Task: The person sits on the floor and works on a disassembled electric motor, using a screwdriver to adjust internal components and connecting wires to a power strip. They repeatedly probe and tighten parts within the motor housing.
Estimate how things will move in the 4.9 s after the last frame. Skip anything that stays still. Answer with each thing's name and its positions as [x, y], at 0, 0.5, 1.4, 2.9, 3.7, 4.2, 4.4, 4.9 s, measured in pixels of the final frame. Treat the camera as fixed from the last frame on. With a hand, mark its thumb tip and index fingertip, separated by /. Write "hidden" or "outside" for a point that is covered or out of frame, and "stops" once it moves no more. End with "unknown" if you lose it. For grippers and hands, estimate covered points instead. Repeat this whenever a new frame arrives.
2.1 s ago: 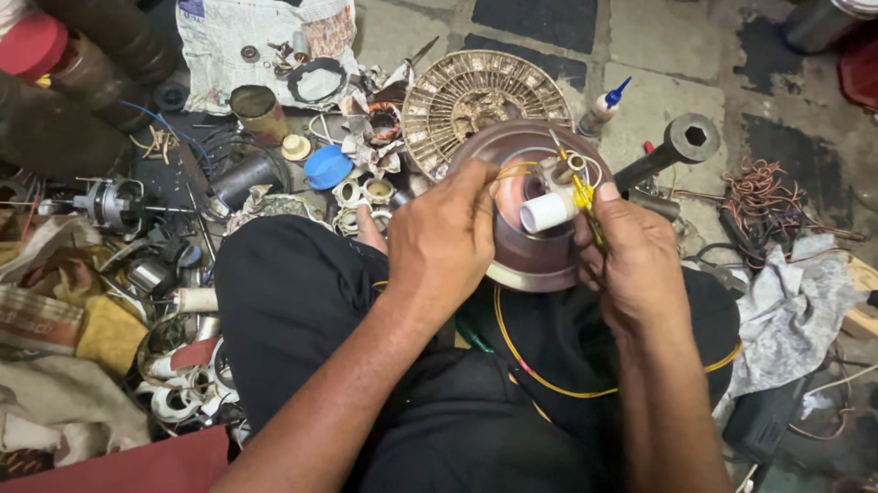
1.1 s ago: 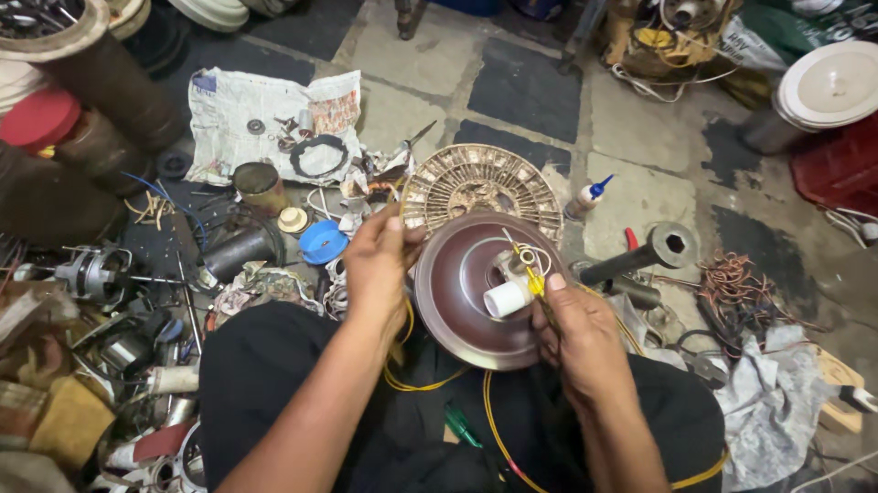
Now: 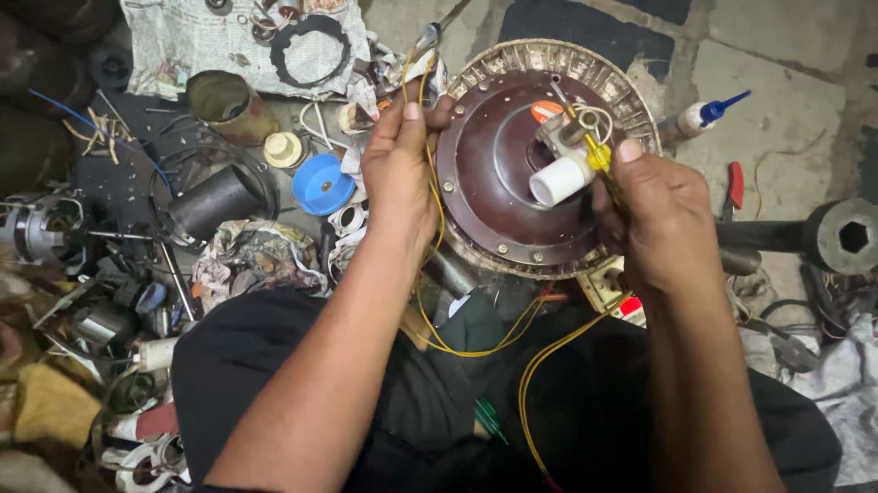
maroon ceiling fan motor with white capacitor: [528, 175] [526, 163] [520, 166] [540, 176] [520, 162] [517, 155] stops
small yellow screwdriver: [597, 155] [656, 205] [650, 258] [641, 197] [578, 345] [507, 404] [504, 398] [495, 405]
yellow test lead wire: [428, 326] [413, 321] [412, 316] [432, 326] stops
yellow power cord with red tape joint: [523, 393] [523, 393] [526, 347] [543, 358] stops
left hand: [413, 109]/[422, 89] [411, 107]/[421, 86] [405, 116]/[414, 95] [516, 173]/[529, 122] [442, 118]/[439, 102] [441, 125]/[439, 98] stops
right hand: [631, 148]/[605, 202] [675, 247]/[657, 234] [634, 286]/[664, 262] [569, 184]/[602, 144] [589, 332]/[571, 331] [480, 434]/[500, 413] [473, 442]/[487, 401] [478, 443]/[493, 411]

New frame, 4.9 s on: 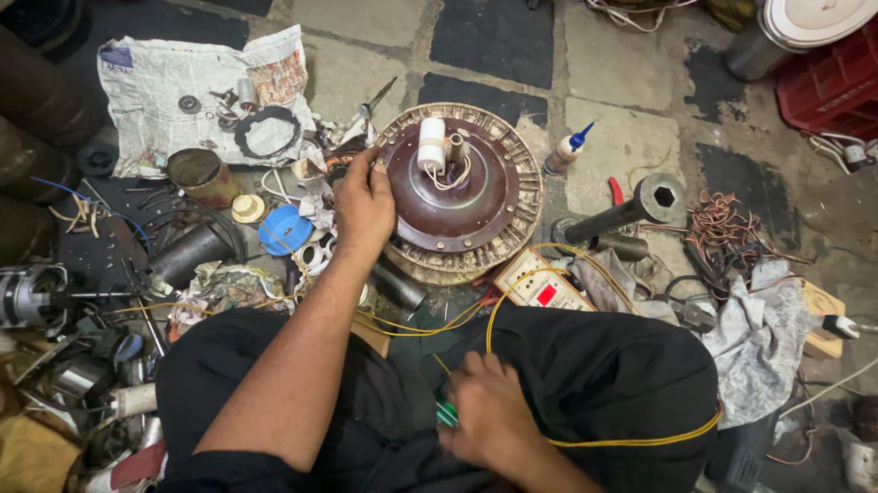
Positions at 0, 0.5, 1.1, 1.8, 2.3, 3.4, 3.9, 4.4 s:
long screwdriver with green handle and yellow shaft: [447, 414] [441, 401] [718, 325] [722, 126] [719, 125] [689, 137] [696, 166] [743, 138]
left hand: [380, 166]/[373, 148] [378, 164]/[372, 146] [381, 161]/[377, 147] [382, 158]/[382, 144] [383, 156]/[382, 143] [385, 161]/[383, 147] [378, 151]/[375, 141] [393, 203]/[375, 205]
right hand: [446, 433]/[456, 402] [448, 429]/[454, 406] [829, 224]/[762, 271] outside/[835, 110] [877, 27]/[835, 110] [817, 80]/[803, 128] [825, 108]/[812, 152] outside

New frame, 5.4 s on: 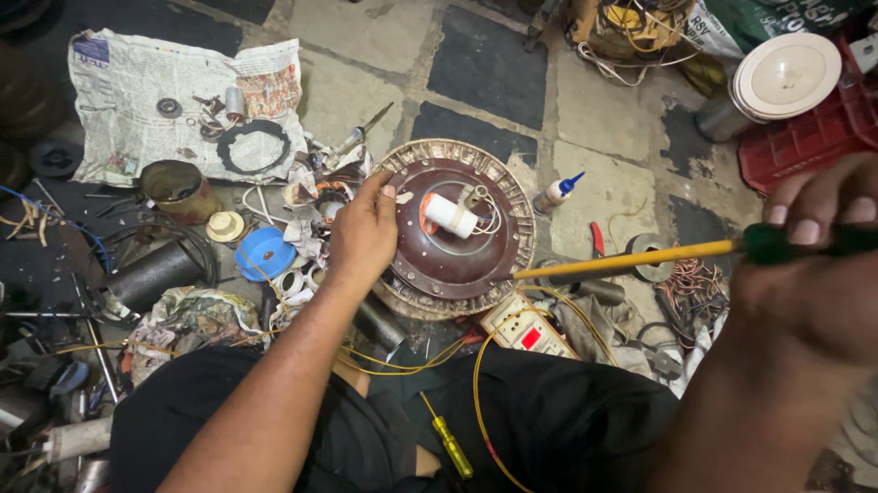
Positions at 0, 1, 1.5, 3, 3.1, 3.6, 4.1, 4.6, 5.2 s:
maroon ceiling fan motor with white capacitor: [451, 230] [450, 233] [451, 223] [446, 226] [446, 224] [447, 219] stops
long screwdriver with green handle and yellow shaft: [713, 249] [703, 269] [680, 280] [700, 241] [704, 241] [688, 238] [706, 233] [695, 249] [695, 255]
left hand: [389, 189]/[388, 172] [389, 189]/[387, 197] [382, 186]/[383, 194] [382, 183]/[385, 167] [382, 185]/[386, 163] [380, 176]/[381, 157] [380, 175]/[380, 154] [390, 180]/[391, 158] [386, 175]/[388, 152]
right hand: [867, 206]/[837, 257] outside/[859, 273] [816, 297]/[807, 325] [812, 221]/[803, 207] [813, 217]/[806, 196] [786, 234]/[778, 206] [767, 259]/[772, 228] [766, 273]/[762, 213] [769, 292]/[772, 250]

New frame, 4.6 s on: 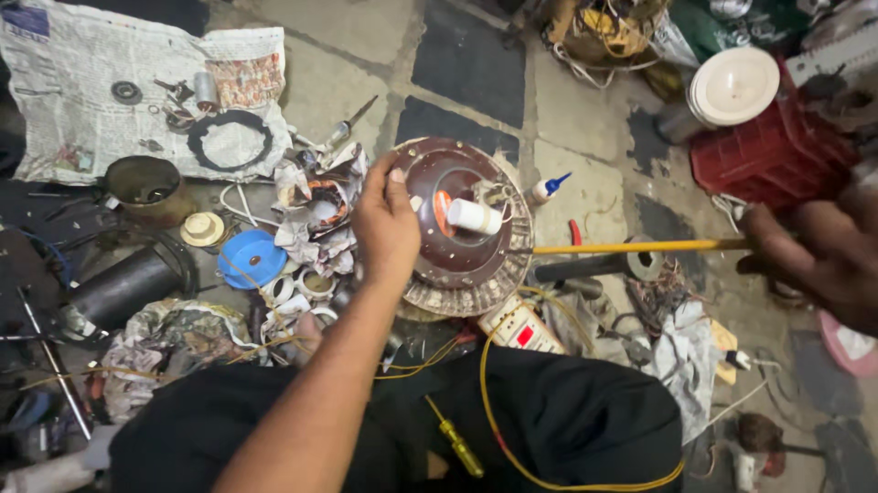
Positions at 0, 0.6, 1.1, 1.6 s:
long screwdriver with green handle and yellow shaft: [686, 245] [671, 250] [710, 250] [714, 273]
left hand: [394, 176]/[394, 153] [393, 170]/[393, 146] [381, 158]/[374, 151] [356, 162]/[340, 151]
right hand: [748, 266]/[747, 212] [736, 283]/[738, 245] [777, 288]/[779, 273] [761, 311]/[763, 308]

